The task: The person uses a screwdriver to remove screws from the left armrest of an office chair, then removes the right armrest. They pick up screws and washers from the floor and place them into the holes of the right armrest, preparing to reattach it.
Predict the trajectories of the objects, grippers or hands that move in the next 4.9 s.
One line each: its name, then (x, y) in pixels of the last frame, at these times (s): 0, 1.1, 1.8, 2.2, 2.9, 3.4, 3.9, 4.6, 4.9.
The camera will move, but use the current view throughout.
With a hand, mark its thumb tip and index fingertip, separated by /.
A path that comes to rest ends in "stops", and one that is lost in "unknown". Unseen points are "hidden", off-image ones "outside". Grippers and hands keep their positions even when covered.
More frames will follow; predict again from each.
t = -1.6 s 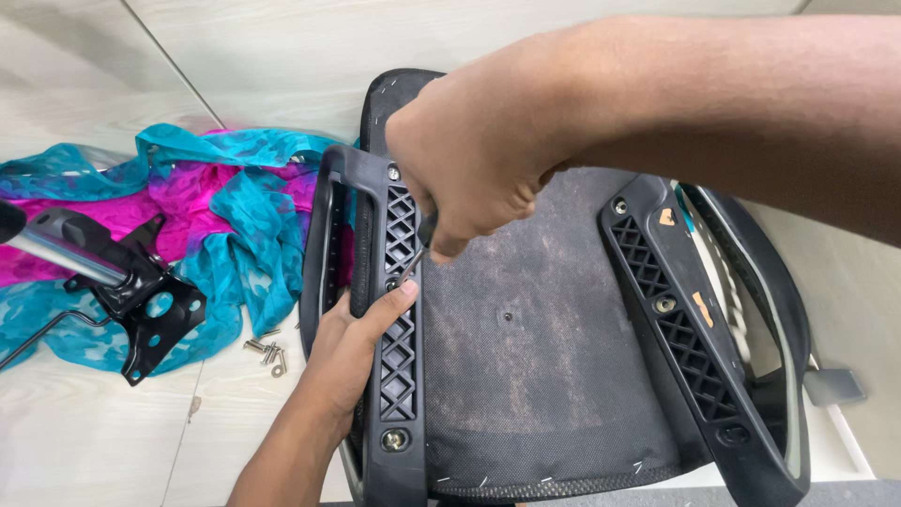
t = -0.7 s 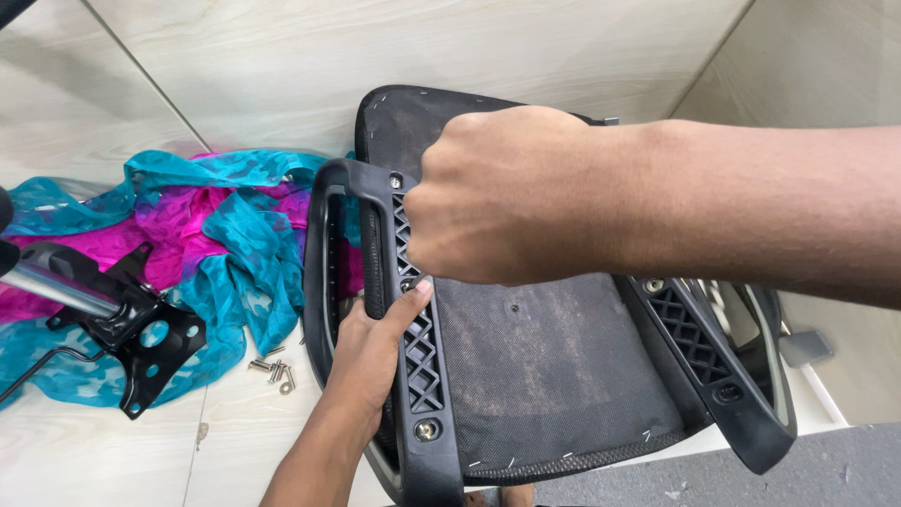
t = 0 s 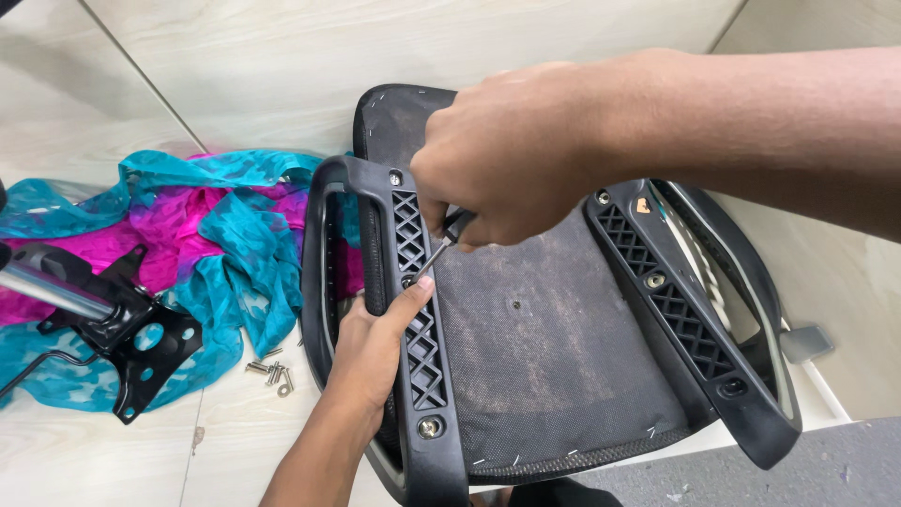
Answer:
black-handled screwdriver: (453, 231) (463, 235) (464, 222) (461, 230) (436, 256) (465, 234) (419, 268) (452, 223) (456, 236)
left hand: (423, 281)/(421, 292) (423, 279)/(421, 294) (424, 279)/(425, 294) (422, 281)/(423, 294) (422, 280)/(422, 292) (428, 283)/(420, 302) (424, 286)/(402, 274) (426, 277)/(409, 285) (431, 276)/(363, 273)
right hand: (477, 231)/(459, 223) (478, 206)/(494, 198) (485, 225)/(504, 211) (510, 190)/(510, 199) (486, 207)/(507, 197) (477, 252)/(526, 222) (443, 233)/(466, 225) (503, 220)/(523, 164) (499, 248)/(480, 192)

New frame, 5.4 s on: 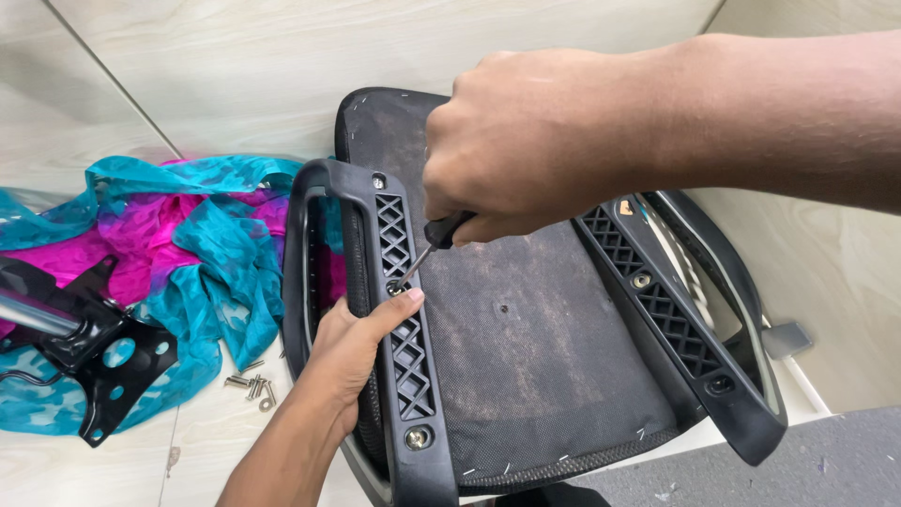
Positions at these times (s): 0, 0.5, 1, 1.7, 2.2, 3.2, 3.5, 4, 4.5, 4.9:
left hand: (416, 296)/(409, 303) (417, 297)/(416, 303) (409, 295)/(407, 304) (406, 294)/(407, 300) (408, 301)/(407, 310) (406, 311)/(398, 299) (404, 309)/(397, 300) (404, 309)/(401, 308) (402, 313)/(395, 308) (401, 317)/(394, 304)
right hand: (470, 238)/(479, 208) (448, 244)/(488, 230) (470, 213)/(469, 197) (473, 197)/(505, 189) (471, 233)/(520, 222) (479, 199)/(443, 188) (468, 238)/(471, 191) (458, 246)/(463, 226) (459, 192)/(450, 198) (456, 216)/(459, 208)

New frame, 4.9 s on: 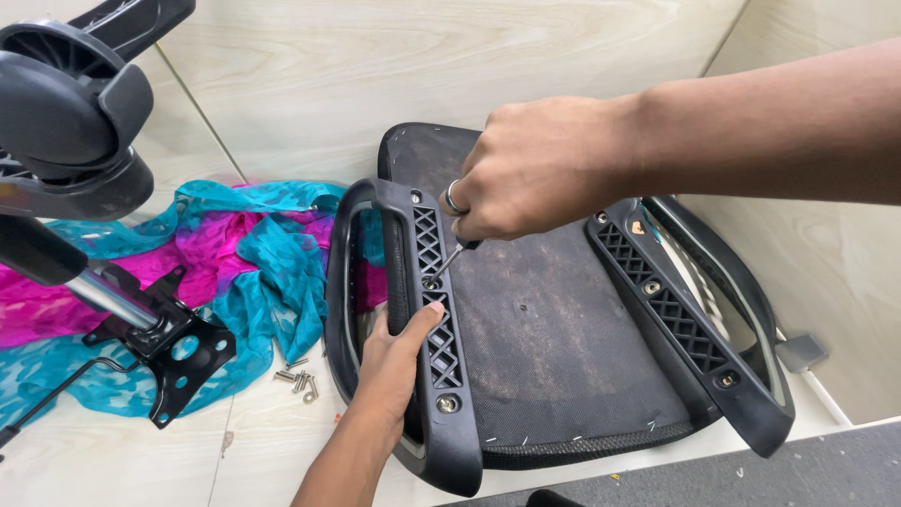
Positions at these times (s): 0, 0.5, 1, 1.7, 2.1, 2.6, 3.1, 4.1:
black-handled screwdriver: (466, 242) (456, 251) (458, 246) (457, 234) (450, 251) (463, 234) (476, 235) (466, 239)
left hand: (436, 308)/(429, 302) (438, 308)/(436, 301) (438, 308)/(436, 304) (439, 307)/(433, 308) (435, 314)/(428, 307) (441, 284)/(428, 277) (437, 292)/(427, 280) (440, 300)/(437, 305)
right hand: (486, 216)/(489, 209) (472, 218)/(489, 205) (465, 231)/(473, 211) (474, 234)/(485, 217) (484, 218)/(491, 212) (489, 212)/(481, 206) (513, 243)/(489, 205) (481, 241)/(499, 226)

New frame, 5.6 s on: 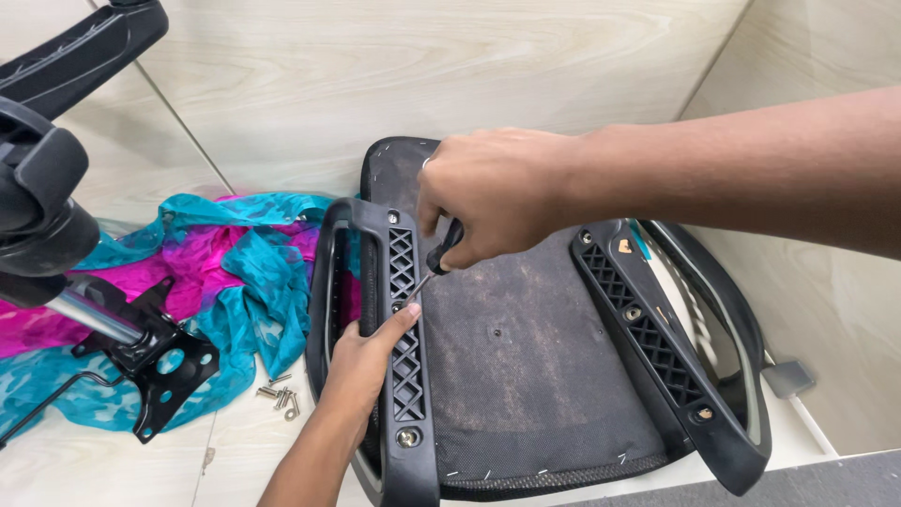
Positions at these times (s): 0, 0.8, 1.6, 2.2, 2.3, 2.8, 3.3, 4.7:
black-handled screwdriver: (441, 258) (432, 264) (429, 267) (429, 271) (429, 272) (429, 273) (491, 317) (507, 404)
left hand: (411, 310)/(404, 322) (414, 309)/(408, 319) (417, 309)/(411, 322) (414, 310)/(412, 326) (414, 310)/(409, 325) (411, 312)/(413, 325) (374, 366)/(382, 367) (386, 391)/(387, 372)
right hand: (454, 258)/(442, 238) (433, 260)/(461, 238) (454, 263)/(470, 256) (438, 285)/(473, 278) (430, 287)/(462, 275) (439, 281)/(490, 275) (502, 336)/(498, 300) (534, 422)/(535, 389)

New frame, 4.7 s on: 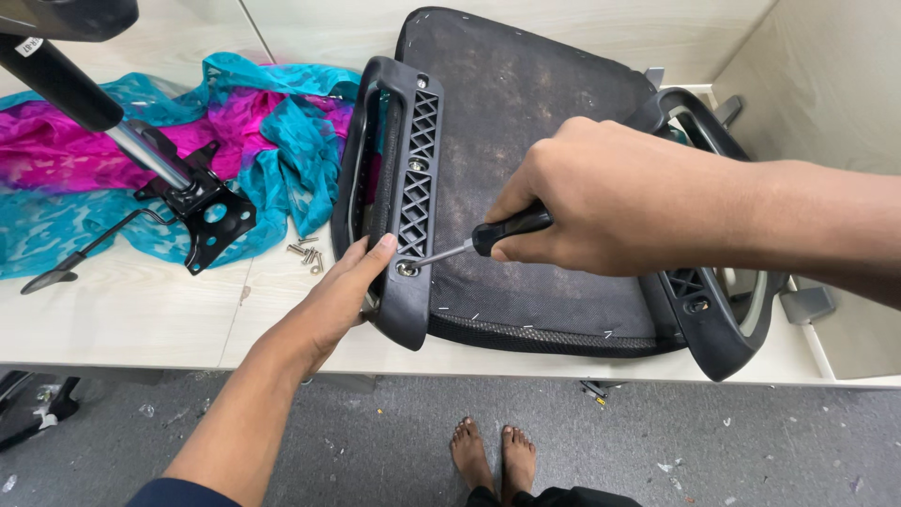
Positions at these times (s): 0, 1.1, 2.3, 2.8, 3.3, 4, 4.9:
black-handled screwdriver: (487, 238) (426, 255) (388, 277) (410, 253) (421, 245) (426, 254) (420, 244)
left hand: (387, 236)/(394, 238) (415, 221)/(410, 249) (420, 232)/(423, 259) (420, 227)/(416, 251) (413, 225)/(410, 249) (418, 228)/(410, 249) (414, 223)/(420, 240)
right hand: (508, 249)/(516, 233) (466, 235)/(470, 214) (449, 228)/(468, 216) (441, 255)/(464, 227) (460, 210)/(476, 200) (450, 268)/(497, 243) (468, 217)/(479, 197)

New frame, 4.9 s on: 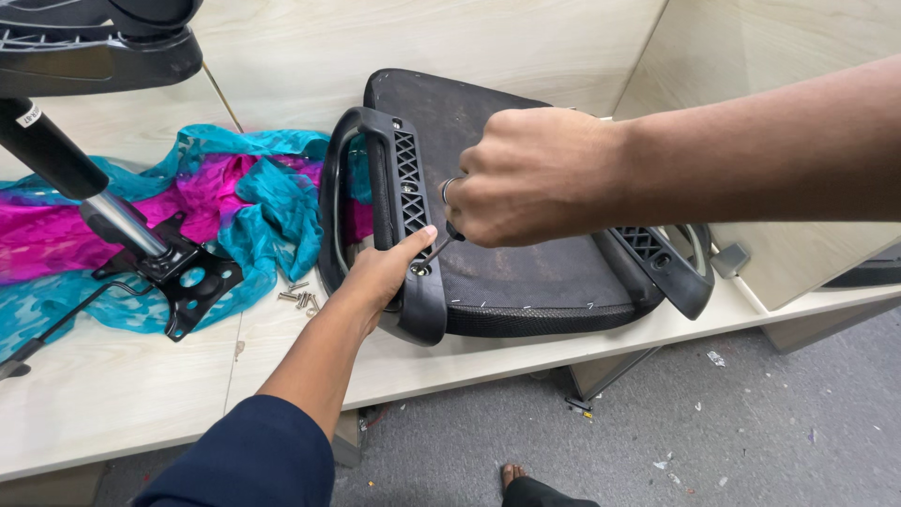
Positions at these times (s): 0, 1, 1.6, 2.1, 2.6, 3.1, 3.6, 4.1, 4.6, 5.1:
black-handled screwdriver: (455, 232) (454, 229) (454, 225) (469, 230) (465, 228) (461, 228) (469, 230) (523, 198) (509, 125) (471, 98)
left hand: (430, 231)/(426, 254) (440, 235)/(410, 267) (432, 233)/(419, 251) (433, 230)/(400, 265) (434, 231)/(403, 270) (433, 230)/(402, 270) (426, 227)/(394, 261) (430, 229)/(380, 261) (423, 152)/(422, 188) (423, 143)/(424, 174)
right hand: (492, 205)/(500, 187) (471, 243)/(500, 208) (470, 190)/(478, 181) (504, 197)/(514, 189) (487, 238)/(507, 198) (472, 248)/(508, 208) (481, 248)/(524, 226) (528, 215)/(561, 204) (521, 128)/(529, 123) (483, 102)/(481, 98)

